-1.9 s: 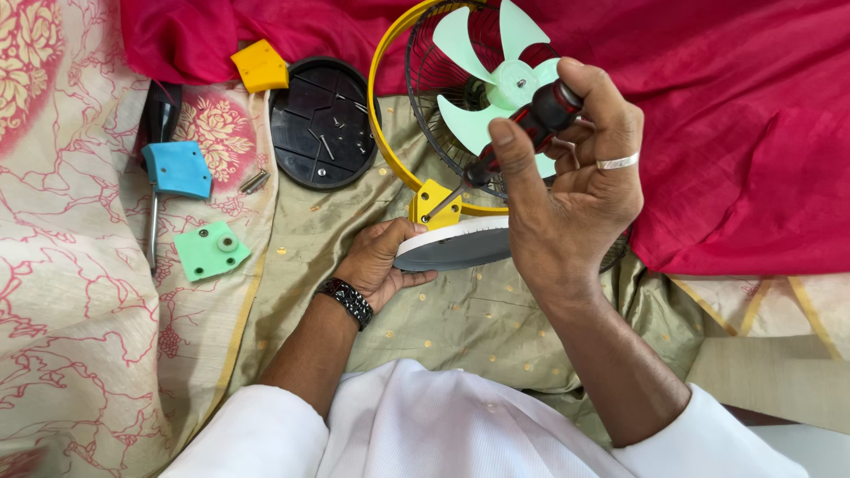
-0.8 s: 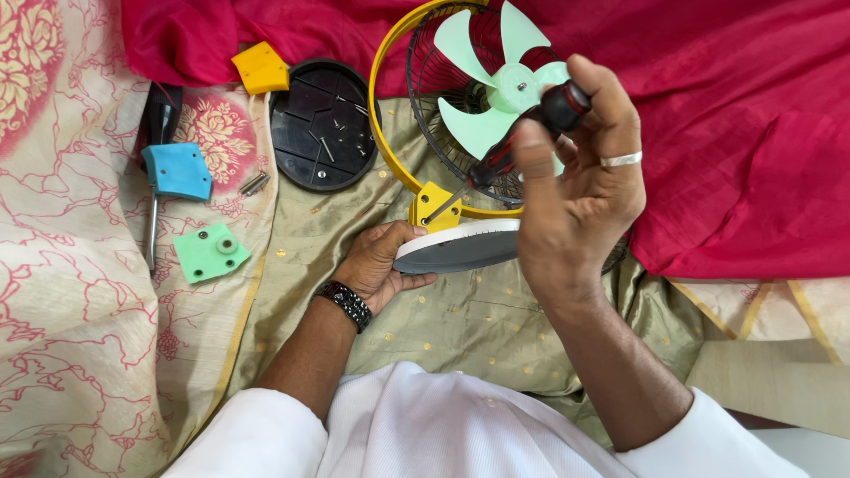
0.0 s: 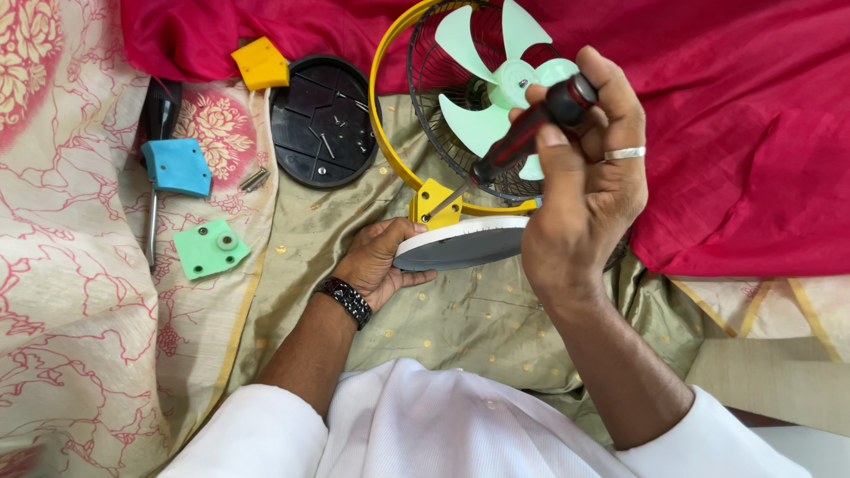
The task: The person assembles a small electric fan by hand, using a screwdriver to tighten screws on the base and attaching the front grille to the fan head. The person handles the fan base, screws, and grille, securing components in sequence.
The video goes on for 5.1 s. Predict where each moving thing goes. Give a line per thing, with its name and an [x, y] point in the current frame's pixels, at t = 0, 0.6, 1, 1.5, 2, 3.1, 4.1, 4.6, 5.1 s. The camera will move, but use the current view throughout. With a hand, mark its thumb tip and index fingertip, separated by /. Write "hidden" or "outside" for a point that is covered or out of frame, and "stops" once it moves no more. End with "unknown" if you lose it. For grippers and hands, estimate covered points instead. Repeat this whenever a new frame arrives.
red and black screwdriver: [517, 143] [518, 141] [518, 141] [511, 146] [515, 144] [507, 144] [493, 142] [498, 160] [503, 147]
right hand: [538, 123]/[584, 73] [548, 131]/[592, 60] [543, 132]/[589, 61] [502, 136]/[579, 65] [529, 134]/[589, 69] [516, 129]/[582, 70] [523, 111]/[584, 49] [521, 117]/[582, 67] [538, 124]/[590, 68]

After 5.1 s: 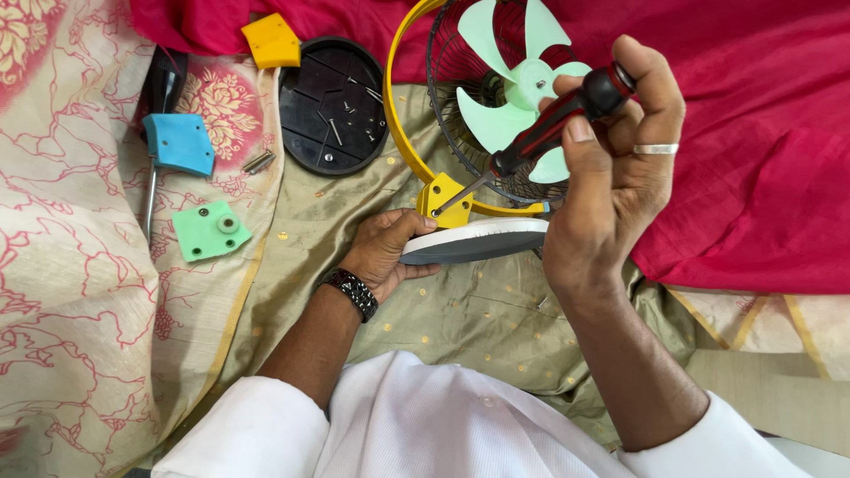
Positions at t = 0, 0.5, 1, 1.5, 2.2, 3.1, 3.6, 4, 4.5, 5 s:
red and black screwdriver: [537, 138] [536, 137] [558, 133] [666, 225] [526, 300] stops
small metal screw: [436, 212] [434, 212] [431, 214] [431, 214] [431, 214] hidden hidden hidden hidden [592, 198]
left hand: [429, 221]/[435, 226] [428, 221]/[433, 225] [427, 222]/[433, 227] [425, 221]/[432, 224] [426, 221]/[436, 227] [417, 211]/[426, 218] [403, 207]/[420, 219] [407, 209]/[413, 202] [410, 218]/[415, 203] [393, 226]/[403, 222]
right hand: [565, 118]/[625, 63] [576, 139]/[627, 74] [634, 84]/[678, 41] [636, 217]/[641, 195] [574, 219]/[579, 216] [415, 209]/[431, 195] [408, 214]/[433, 195] [421, 208]/[435, 199] [503, 201]/[500, 193] [619, 199]/[621, 192]

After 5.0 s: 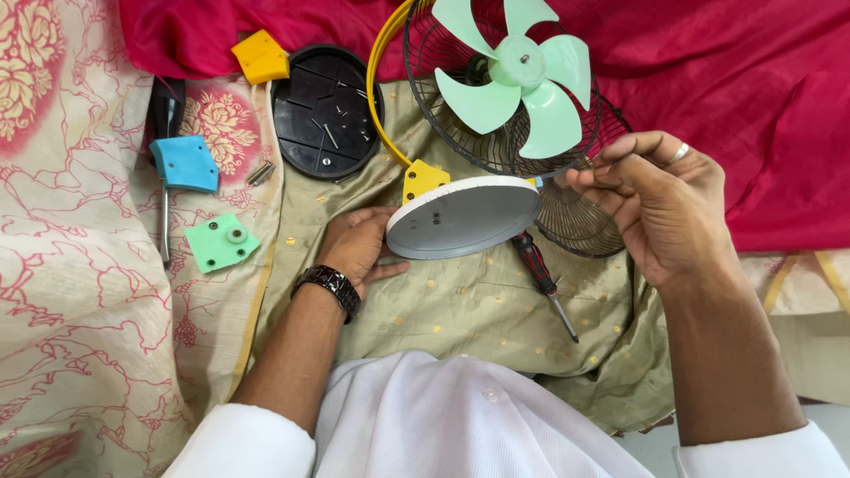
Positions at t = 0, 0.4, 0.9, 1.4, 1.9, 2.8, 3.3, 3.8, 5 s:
small fan with green blades, yellow arm and round base: [482, 114] [497, 117] [497, 117] [497, 117] [501, 119] [499, 124] stops
left hand: [393, 217]/[405, 213] [346, 178]/[341, 179] [358, 197]/[344, 189] [354, 198]/[340, 172] [412, 176]/[418, 189] [438, 189]/[439, 200] [357, 196]/[354, 186] [341, 216]/[331, 213] [420, 150]/[399, 164]
right hand: [612, 159]/[613, 151] [617, 203]/[619, 199] [613, 226]/[614, 223] [610, 237]/[608, 233] [544, 242]/[561, 209] [531, 292]/[542, 281] [527, 290]/[538, 280] [533, 284]/[552, 268] [502, 274]/[497, 258]

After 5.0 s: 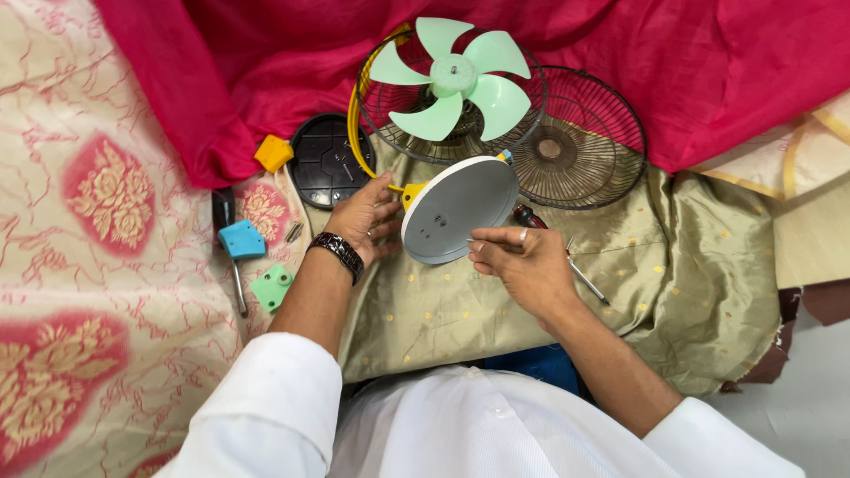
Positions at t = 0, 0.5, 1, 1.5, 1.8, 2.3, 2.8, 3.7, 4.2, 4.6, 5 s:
small fan with green blades, yellow arm and round base: [449, 133] [443, 123] [445, 119] stops
left hand: [389, 175]/[391, 192] [430, 183]/[437, 192] [446, 157]/[451, 173] [447, 148]/[450, 167] [450, 153]/[450, 169] [454, 160]/[455, 176] [457, 164]/[457, 184] [450, 169]/[451, 184] stops
right hand: [475, 246]/[473, 236] [461, 213]/[460, 208] [481, 184]/[487, 182] [466, 197]/[473, 190] [466, 191]/[469, 188] [468, 207]/[467, 208] [468, 206]/[458, 205] [465, 209]/[458, 220] [471, 201]/[464, 213] [475, 197]/[456, 224] [479, 194]/[457, 220]

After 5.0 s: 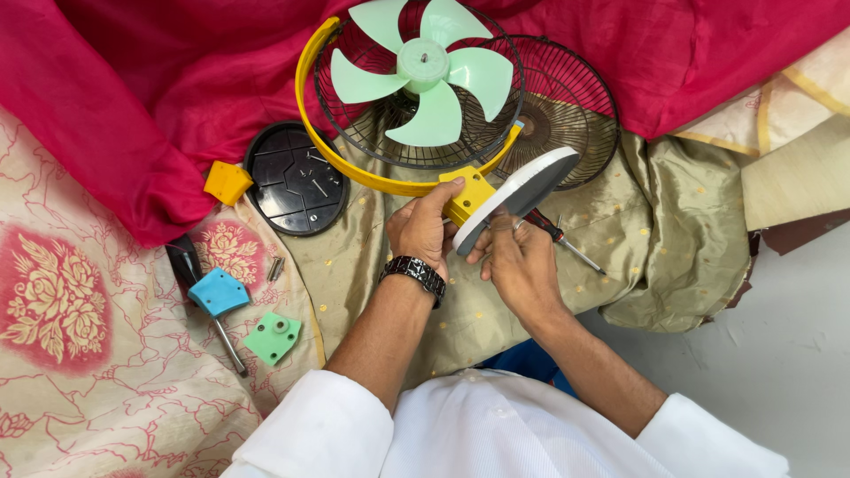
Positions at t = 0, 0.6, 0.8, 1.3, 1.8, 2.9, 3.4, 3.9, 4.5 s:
red and black screwdriver: [554, 232] [554, 232] [550, 227] [697, 224] [610, 282] [597, 309] [573, 309] [575, 299] [553, 316]
small metal screw: hidden hidden hidden [440, 217] [441, 219] [484, 223] [482, 222] [482, 225] [478, 229]
right hand: [498, 207]/[477, 238] [550, 214]/[548, 223] [540, 237]/[553, 207] [680, 218]/[679, 213] [631, 275]/[621, 278] [586, 300]/[583, 291] [556, 318]/[571, 309] [568, 295]/[573, 313] [554, 308]/[567, 311]

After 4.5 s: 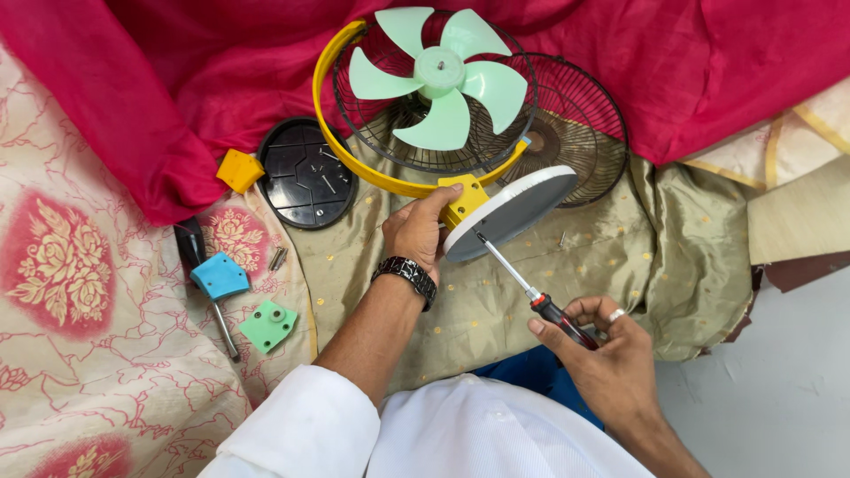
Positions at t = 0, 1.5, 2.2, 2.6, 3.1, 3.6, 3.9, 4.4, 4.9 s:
red and black screwdriver: [543, 307] [539, 303] [538, 298] [539, 302] [547, 302] [544, 297] [541, 289] [534, 286] [539, 276]
small fan with green blades, yellow arm and round base: [442, 126] [441, 128] [435, 128] [432, 132] [436, 138] [432, 142] [429, 135] [424, 121] [428, 130]
small metal screw: [479, 236] [480, 234] [475, 232] [476, 237] [482, 241] [478, 243] [471, 236] [468, 226] [462, 236]
left hand: [455, 187]/[455, 194] [455, 188]/[454, 197] [451, 187]/[448, 195] [446, 189]/[441, 191] [451, 192]/[439, 197] [448, 199]/[438, 201] [444, 193]/[438, 196] [441, 181]/[440, 186] [435, 189]/[433, 195]
right hand: [549, 319]/[561, 325] [544, 321]/[552, 326] [546, 316]/[561, 314] [550, 310]/[561, 321] [556, 319]/[560, 328] [557, 302]/[562, 318] [557, 301]/[562, 318] [555, 282]/[551, 312] [555, 282]/[565, 291]

